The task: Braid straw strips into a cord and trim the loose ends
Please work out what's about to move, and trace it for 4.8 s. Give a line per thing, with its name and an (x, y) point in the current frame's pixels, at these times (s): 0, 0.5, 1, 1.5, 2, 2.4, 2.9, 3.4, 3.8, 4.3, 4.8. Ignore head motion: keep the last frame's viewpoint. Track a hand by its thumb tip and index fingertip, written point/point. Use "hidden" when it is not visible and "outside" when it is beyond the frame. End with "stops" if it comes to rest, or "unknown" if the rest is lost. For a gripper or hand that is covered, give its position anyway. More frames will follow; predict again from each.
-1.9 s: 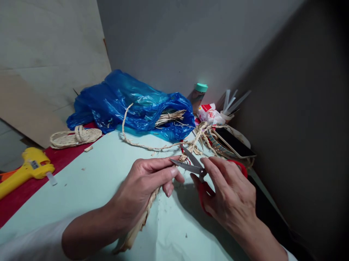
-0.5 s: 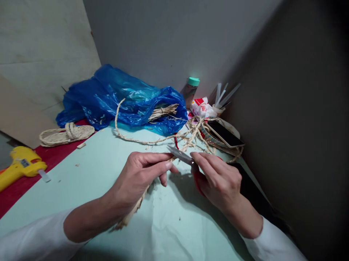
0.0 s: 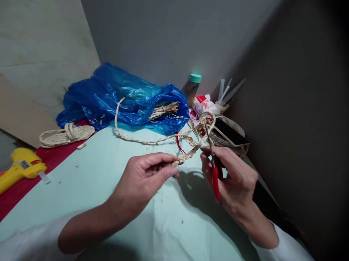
red-handled scissors: (213, 159) (215, 162) (209, 163) (193, 165) (192, 165) (203, 161) (198, 165) (195, 167) (194, 168) (187, 169) (191, 167)
braided straw cord: (188, 155) (174, 145) (174, 149) (169, 169) (176, 154) (171, 153) (171, 152) (174, 156) (174, 160) (173, 162) (177, 161)
left hand: (181, 168)/(180, 163) (171, 157)/(175, 150) (173, 155)/(177, 154) (175, 162)/(182, 155) (173, 160)/(181, 154) (172, 158)/(174, 163) (177, 159)/(172, 164) (177, 161)/(182, 161) (176, 160)/(176, 156) (177, 162)/(181, 150) (181, 170)/(187, 157)
right hand: (207, 159)/(202, 155) (205, 160)/(202, 155) (203, 162)/(199, 158) (197, 168)/(190, 154) (198, 172)/(188, 158) (197, 164)/(194, 154) (198, 171)/(190, 157) (199, 171)/(190, 156) (197, 173)/(189, 157) (191, 171)/(185, 155) (196, 171)/(188, 156)

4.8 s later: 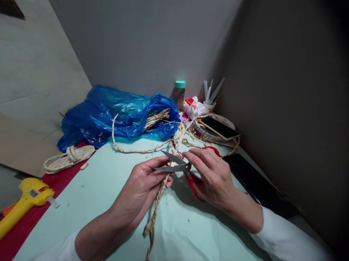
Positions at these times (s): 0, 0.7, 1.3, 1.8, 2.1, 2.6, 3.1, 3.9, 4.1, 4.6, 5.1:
red-handled scissors: (187, 167) (194, 159) (192, 165) (190, 168) (193, 170) (192, 172) (194, 160) (190, 163) (190, 162) (203, 160) (194, 161)
braided straw cord: (171, 164) (168, 158) (170, 160) (177, 168) (179, 170) (173, 160) (165, 153) (171, 160) (170, 164) (164, 150) (167, 160)
left hand: (176, 171)/(179, 159) (169, 164)/(170, 153) (174, 167)/(175, 154) (182, 176)/(183, 161) (182, 178)/(186, 164) (174, 170)/(175, 158) (168, 162)/(169, 150) (172, 167)/(176, 168) (171, 167)/(176, 168) (166, 160)/(172, 159) (169, 163)/(177, 164)
right hand: (193, 170)/(182, 157) (200, 166)/(189, 152) (195, 164)/(187, 153) (194, 165)/(186, 154) (195, 165)/(188, 157) (196, 168)/(188, 160) (192, 165)/(188, 153) (195, 164)/(188, 158) (195, 162)/(190, 158) (193, 164)/(188, 161) (188, 167)/(183, 163)

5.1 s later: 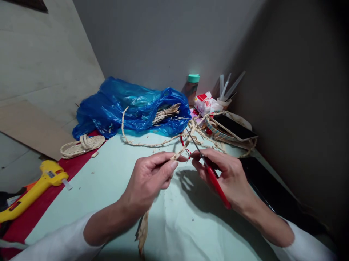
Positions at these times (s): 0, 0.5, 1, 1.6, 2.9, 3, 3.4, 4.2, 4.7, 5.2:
red-handled scissors: (204, 160) (196, 166) (201, 163) (209, 157) (218, 148) (215, 149) (213, 154) (225, 150) (201, 162) (202, 163)
braided straw cord: (176, 156) (175, 157) (178, 161) (176, 152) (180, 156) (181, 160) (198, 175) (182, 159) (178, 152) (180, 166)
left hand: (178, 160)/(186, 161) (179, 162)/(186, 159) (182, 165)/(190, 174) (176, 158)/(183, 151) (178, 157)/(188, 163) (181, 160)/(189, 165) (199, 180)/(195, 181) (183, 162)/(188, 167) (183, 159)/(187, 157) (190, 166)/(196, 178)
right hand: (197, 165)/(192, 161) (204, 169)/(193, 156) (207, 162)/(199, 159) (210, 160)/(203, 149) (202, 155)/(200, 156) (202, 154)/(198, 155) (202, 160)/(201, 166) (206, 154)/(208, 154) (208, 165)/(198, 150) (209, 161)/(199, 152)

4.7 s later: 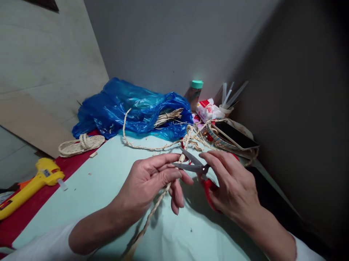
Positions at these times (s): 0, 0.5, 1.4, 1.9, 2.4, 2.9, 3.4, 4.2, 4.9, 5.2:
red-handled scissors: (203, 170) (204, 172) (223, 162) (214, 159) (217, 160) (220, 160) (219, 159) (224, 158) (240, 125) (242, 116)
braided straw cord: (181, 159) (182, 174) (182, 168) (189, 166) (196, 179) (193, 170) (193, 173) (195, 99) (226, 84) (212, 96)
left hand: (186, 168)/(190, 165) (192, 175)/(198, 187) (183, 171)/(185, 169) (187, 172)/(184, 180) (194, 185)/(187, 188) (178, 171)/(184, 176) (182, 175)/(187, 181) (182, 105)/(183, 118) (225, 57)/(220, 91) unknown
right hand: (209, 173)/(200, 158) (211, 170)/(201, 160) (211, 160)/(209, 159) (201, 163)/(196, 166) (202, 171)/(200, 171) (203, 166)/(198, 170) (204, 165)/(197, 166) (205, 157)/(202, 160) (232, 126)/(223, 117) (258, 122)/(237, 105)

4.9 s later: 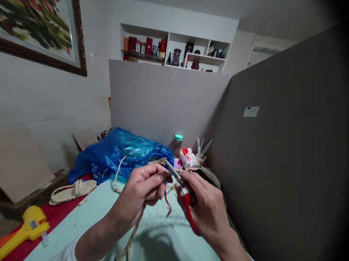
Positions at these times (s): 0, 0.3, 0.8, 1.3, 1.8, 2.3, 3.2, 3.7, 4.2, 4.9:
red-handled scissors: (185, 190) (188, 183) (195, 187) (189, 191) (203, 182) (214, 176) (219, 185) (208, 184) (208, 185) (184, 186)
braided straw cord: (176, 172) (170, 176) (170, 174) (169, 179) (182, 177) (186, 187) (187, 186) (182, 182) (182, 182) (172, 172)
left hand: (169, 170)/(170, 179) (171, 176)/(178, 181) (171, 177)/(178, 174) (168, 182)/(176, 202) (174, 187)/(182, 183) (178, 194)/(181, 196) (174, 187)/(180, 187) (165, 182)/(176, 177) (174, 181)/(178, 193) (166, 177)/(174, 175)
right hand: (182, 190)/(177, 185) (195, 187)/(186, 176) (199, 192)/(191, 179) (193, 188)/(186, 182) (189, 181)/(187, 180) (203, 175)/(206, 167) (198, 187)/(208, 183) (190, 182)/(197, 182) (191, 182)/(198, 181) (182, 190)/(187, 172)

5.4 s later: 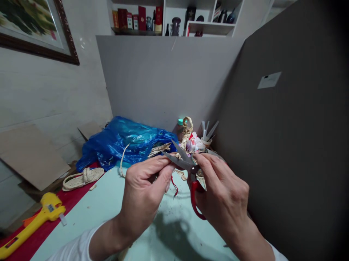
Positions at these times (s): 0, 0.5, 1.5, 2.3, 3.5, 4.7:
red-handled scissors: (193, 168) (191, 169) (196, 163) (191, 166) (246, 147) (240, 150)
braided straw cord: (180, 150) (180, 143) (184, 142) (182, 150) (199, 170) (202, 164)
left hand: (174, 163)/(185, 168) (171, 164)/(185, 163) (175, 161)/(182, 154) (178, 163)/(185, 165) (189, 173)/(193, 181) (188, 172)/(195, 174)
right hand: (201, 172)/(193, 154) (188, 175)/(187, 158) (191, 164)/(195, 152) (197, 164)/(189, 160) (231, 143)/(226, 141) (222, 148)/(219, 147)

